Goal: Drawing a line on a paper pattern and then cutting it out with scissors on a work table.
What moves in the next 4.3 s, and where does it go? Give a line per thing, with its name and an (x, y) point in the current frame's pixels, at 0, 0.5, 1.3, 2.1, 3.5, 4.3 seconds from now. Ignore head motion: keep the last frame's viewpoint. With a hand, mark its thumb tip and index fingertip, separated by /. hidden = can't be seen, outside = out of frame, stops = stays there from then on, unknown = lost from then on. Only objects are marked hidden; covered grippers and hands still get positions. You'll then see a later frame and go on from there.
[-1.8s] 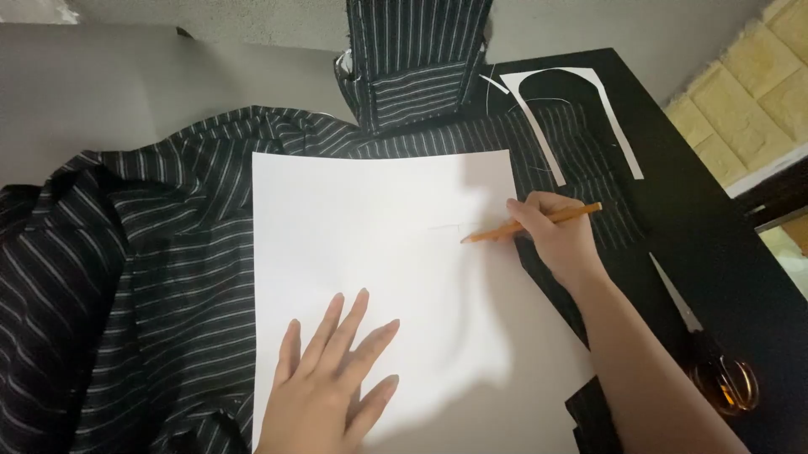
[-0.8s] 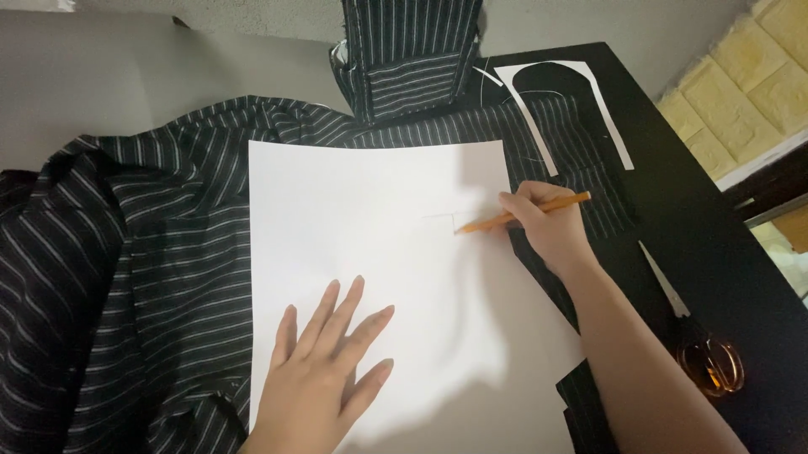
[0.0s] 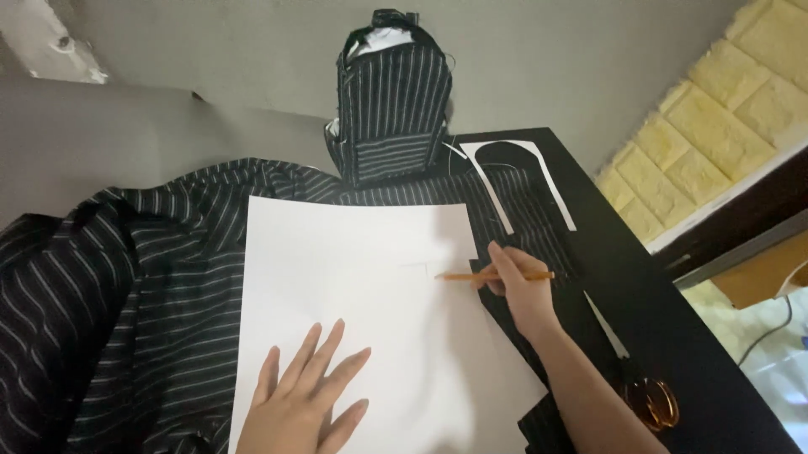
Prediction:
orange pencil: (496, 276) (489, 276) (492, 280) (529, 259) (495, 298) (497, 303)
right hand: (491, 247)/(491, 280) (483, 252)/(480, 282) (485, 256)/(478, 288) (528, 239)/(529, 248) (493, 272)/(482, 304) (491, 279)/(478, 309)

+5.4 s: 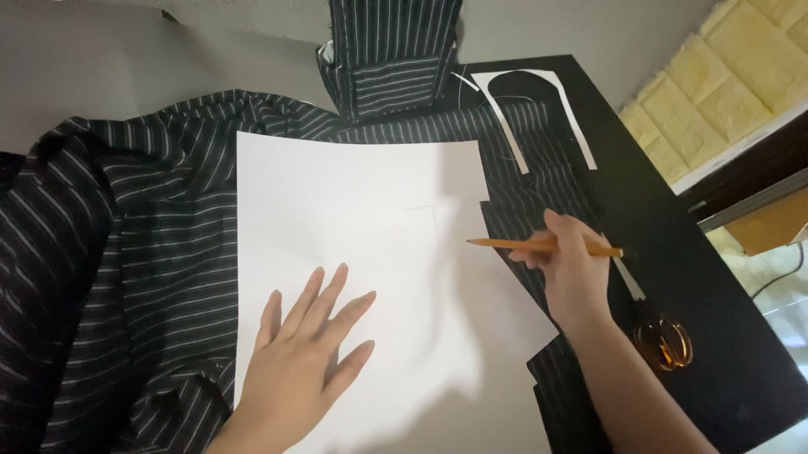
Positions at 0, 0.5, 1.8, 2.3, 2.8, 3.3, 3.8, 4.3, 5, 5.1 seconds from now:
orange pencil: (544, 247) (513, 267) (525, 276) (517, 283) (532, 292) (523, 295) (522, 301) (520, 306) (629, 332) (610, 361)
left hand: (367, 349)/(371, 300) (368, 349)/(372, 300) (368, 350)/(370, 300) (368, 349)/(372, 300) (368, 349)/(373, 298) (368, 351)/(374, 301) (369, 349)/(375, 300) (369, 349)/(375, 300) (236, 296)/(227, 325) (260, 311)/(222, 346)
right hand: (545, 215)/(544, 249) (512, 237)/(500, 270) (523, 246)/(527, 284) (509, 253)/(515, 287) (517, 261)/(525, 292) (520, 263)/(502, 294) (517, 271)/(522, 306) (514, 276)/(518, 311) (583, 334)/(630, 300) (623, 329)/(617, 335)

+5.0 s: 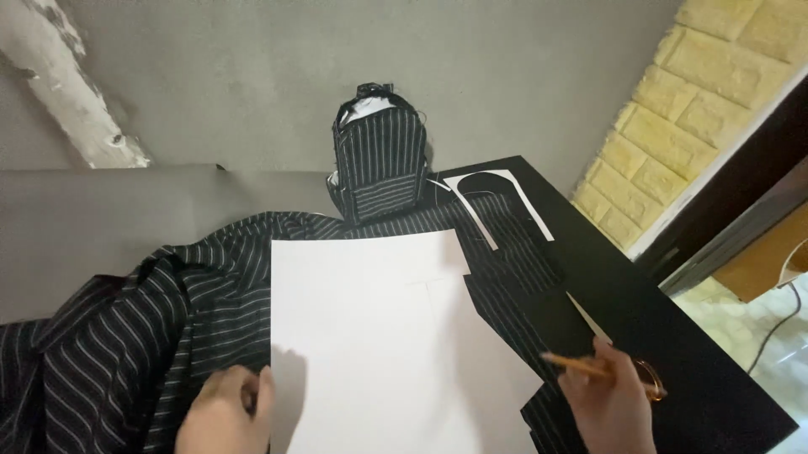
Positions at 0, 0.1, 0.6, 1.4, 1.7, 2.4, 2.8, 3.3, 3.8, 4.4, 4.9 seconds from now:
orange pencil: (600, 373) (589, 402) (566, 405) (473, 333) (474, 337) (479, 343) (473, 331) (478, 343) (482, 366) (483, 364) (481, 357)
white paper sheet with notched edge and pencil line: (380, 362) (379, 363) (356, 351) (357, 347) (357, 344) (358, 341) (358, 343) (358, 344) stops
left hand: (264, 374)/(256, 401) (283, 387)/(250, 423) (250, 357)/(243, 355) (255, 361)/(248, 362) stops
right hand: (561, 380)/(596, 345) (593, 371)/(590, 377) (566, 369)/(569, 407) (468, 309)/(463, 338) (468, 314)/(468, 343) (470, 320)/(470, 347) (471, 310)/(469, 338) (469, 320)/(479, 348) (477, 341)/(474, 371) (481, 342)/(476, 371) (476, 334)/(471, 364)

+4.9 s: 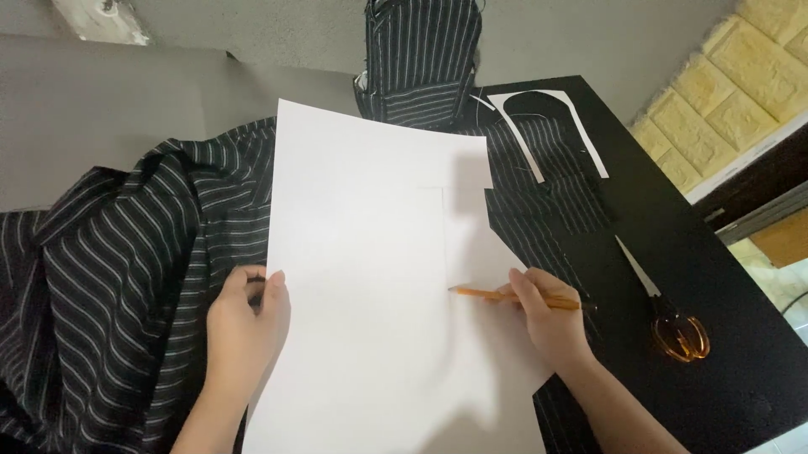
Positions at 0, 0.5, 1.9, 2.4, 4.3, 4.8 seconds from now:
orange pencil: (515, 296) (519, 314) (524, 333) (525, 351) (621, 346) (616, 340)
white paper sheet with notched edge and pencil line: (385, 277) (385, 275) (384, 277) (385, 277) (351, 208) (336, 187)
left hand: (277, 278)/(270, 278) (276, 277)/(269, 278) (276, 279)/(269, 278) (276, 278)/(270, 279) (192, 239)/(190, 232) (154, 216)/(155, 214)
right hand: (513, 273)/(503, 303) (515, 287)/(513, 319) (514, 308)/(534, 331) (524, 322)/(515, 355) (593, 336)/(620, 315) unknown

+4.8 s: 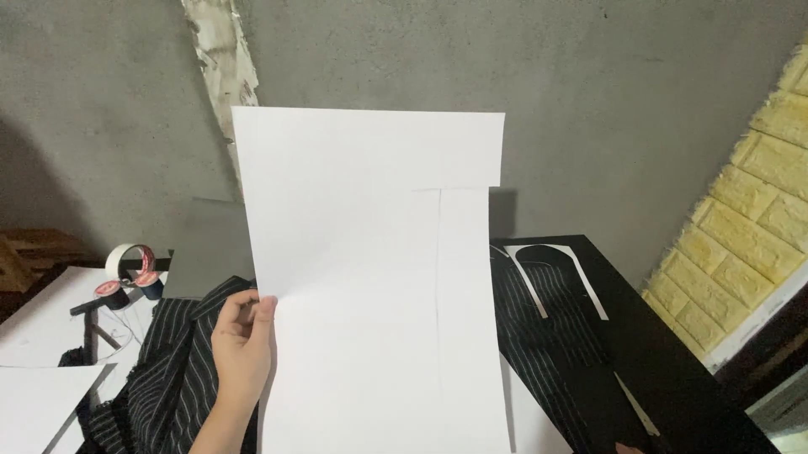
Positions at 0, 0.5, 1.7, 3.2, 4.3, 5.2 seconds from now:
orange pencil: outside outside (512, 383) (516, 401) (522, 421) outside
white paper sheet with notched edge and pencil line: (379, 296) (424, 360) (407, 378) stops
left hand: (269, 301)/(268, 301) (317, 356)/(317, 356) (325, 366)/(318, 369) stops

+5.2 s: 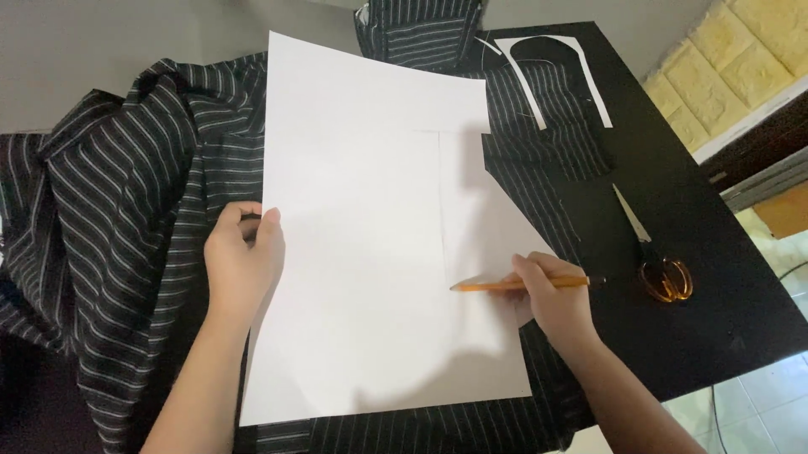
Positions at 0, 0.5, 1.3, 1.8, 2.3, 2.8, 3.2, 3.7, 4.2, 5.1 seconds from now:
orange pencil: (520, 285) (525, 302) (528, 314) (529, 330) (533, 357) (536, 362) (544, 363) (611, 289) (588, 275) (577, 280)
white paper sheet with notched edge and pencil line: (384, 218) (384, 219) (383, 218) (383, 218) (382, 218) (381, 219) (379, 223) (363, 175) (364, 178) (367, 190)
left hand: (269, 212)/(263, 213) (272, 213)/(264, 215) (270, 213)/(263, 214) (270, 213)/(262, 214) (270, 212)/(263, 212) (270, 211)/(262, 211) (268, 212)/(265, 213) (232, 206)/(225, 204) (232, 203)/(230, 204) (242, 208)/(238, 207)
right hand: (512, 261)/(511, 293) (513, 277)/(514, 312) (515, 291)/(521, 326) (513, 302)/(519, 339) (522, 330)/(521, 365) (527, 334)/(529, 369) (528, 331)/(537, 367) (666, 264)/(593, 266) (590, 249)/(569, 256) (567, 263)/(557, 264)

